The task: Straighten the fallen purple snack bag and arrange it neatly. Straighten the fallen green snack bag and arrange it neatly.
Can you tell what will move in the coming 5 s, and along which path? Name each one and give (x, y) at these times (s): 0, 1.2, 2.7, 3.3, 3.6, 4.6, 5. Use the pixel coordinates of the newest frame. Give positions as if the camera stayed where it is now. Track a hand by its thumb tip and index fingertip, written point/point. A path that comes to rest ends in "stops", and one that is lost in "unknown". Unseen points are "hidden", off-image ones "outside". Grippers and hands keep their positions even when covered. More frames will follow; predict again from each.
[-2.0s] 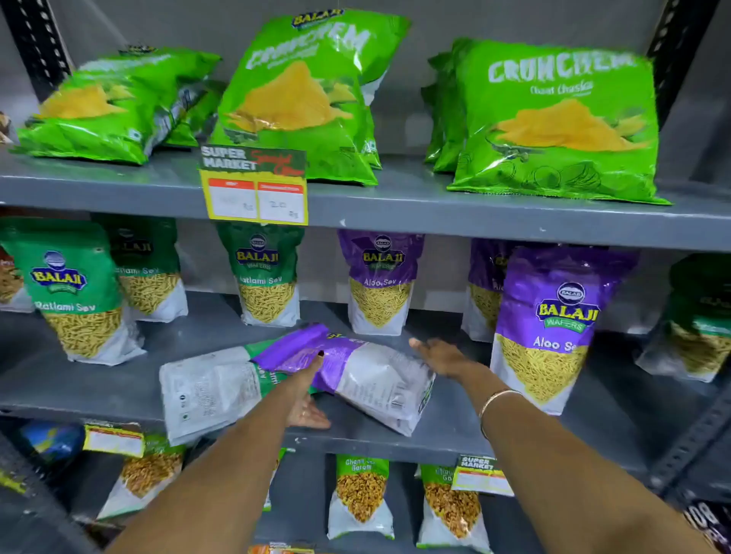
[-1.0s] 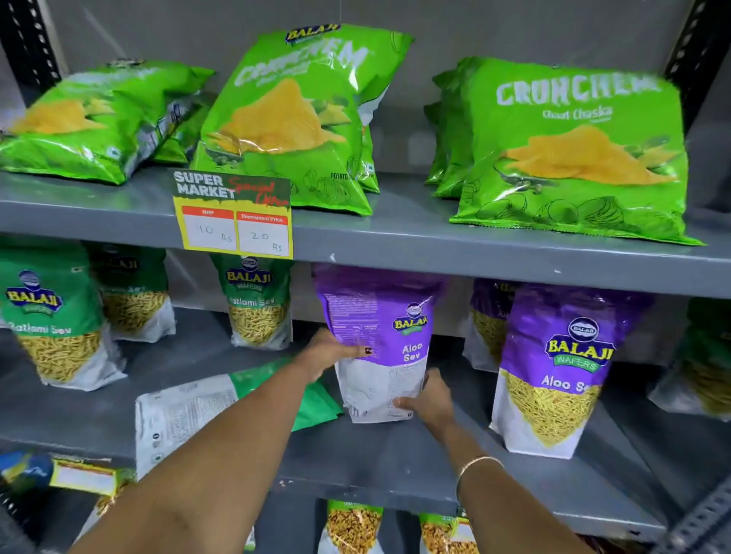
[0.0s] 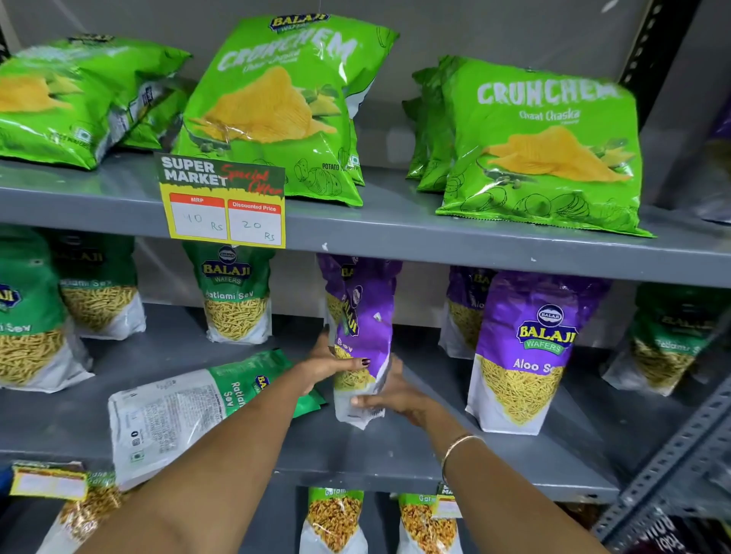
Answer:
green Ratlami Sev snack bag: (203, 411) (214, 405) (175, 320) (178, 334) (179, 330) (196, 322) (204, 317)
left hand: (372, 366)/(338, 335) (269, 351)/(256, 337) (162, 372)/(175, 340) (176, 366)/(188, 332) (178, 368)/(191, 330) (160, 361)/(145, 351) outside
right hand: (345, 408)/(375, 363) (370, 411)/(381, 417) (215, 320)/(256, 337) (186, 378)/(227, 343) (183, 377)/(221, 337) (191, 374)/(215, 359) (49, 399)/(79, 412)

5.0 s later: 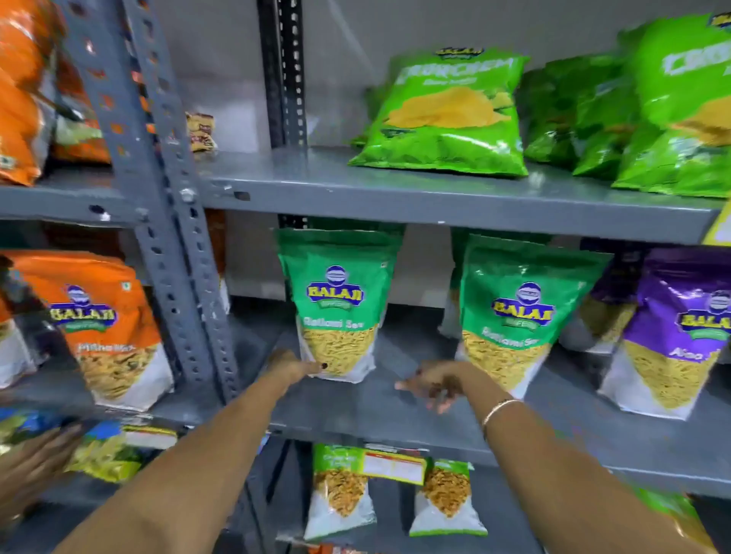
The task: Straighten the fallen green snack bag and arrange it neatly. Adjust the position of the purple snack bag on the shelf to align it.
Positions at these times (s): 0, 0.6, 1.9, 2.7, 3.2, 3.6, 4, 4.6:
green Ratlami Sev snack bag: (519, 316) (519, 316) (519, 316) (516, 324) (532, 349) (535, 353) stops
green Ratlami Sev snack bag: (337, 304) (335, 320) (330, 340) stops
left hand: (323, 366)/(288, 353) (318, 386)/(305, 365) (351, 436)/(318, 399) (487, 397)/(461, 383) (500, 423)/(469, 409) (501, 423)/(468, 412) (498, 420)/(440, 386) (647, 400)/(599, 368)
right hand: (396, 391)/(414, 404) (341, 379)/(372, 354) (405, 411)/(447, 400) (517, 397)/(528, 383) (532, 426)/(536, 407) (533, 432)/(538, 416) (542, 430)/(554, 410) (676, 399)/(689, 378)

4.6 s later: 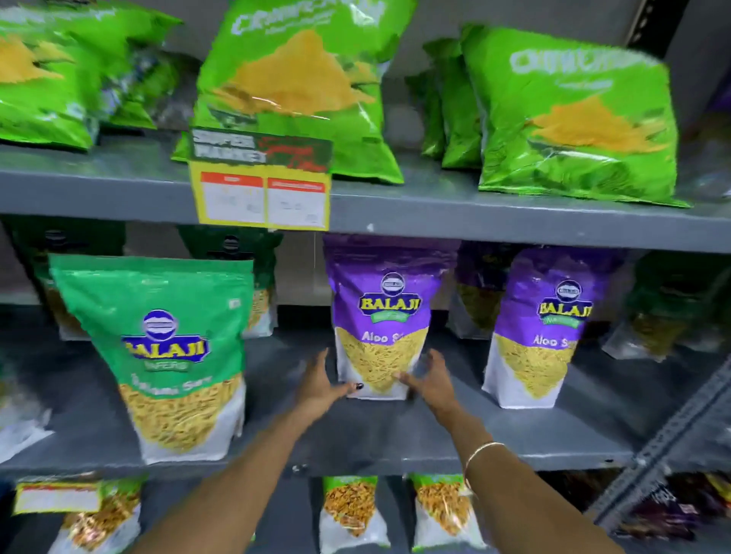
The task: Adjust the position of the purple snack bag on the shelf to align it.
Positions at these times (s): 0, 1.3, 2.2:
purple Aloo Sev snack bag: (385, 318) (397, 354) (361, 355)
purple Aloo Sev snack bag: (548, 327) (548, 327) (533, 322)
left hand: (357, 385)/(333, 356) (385, 433)/(343, 402) (517, 393)/(496, 372)
right hand: (394, 380)/(419, 357) (415, 428)/(425, 402) (557, 393)/(564, 371)

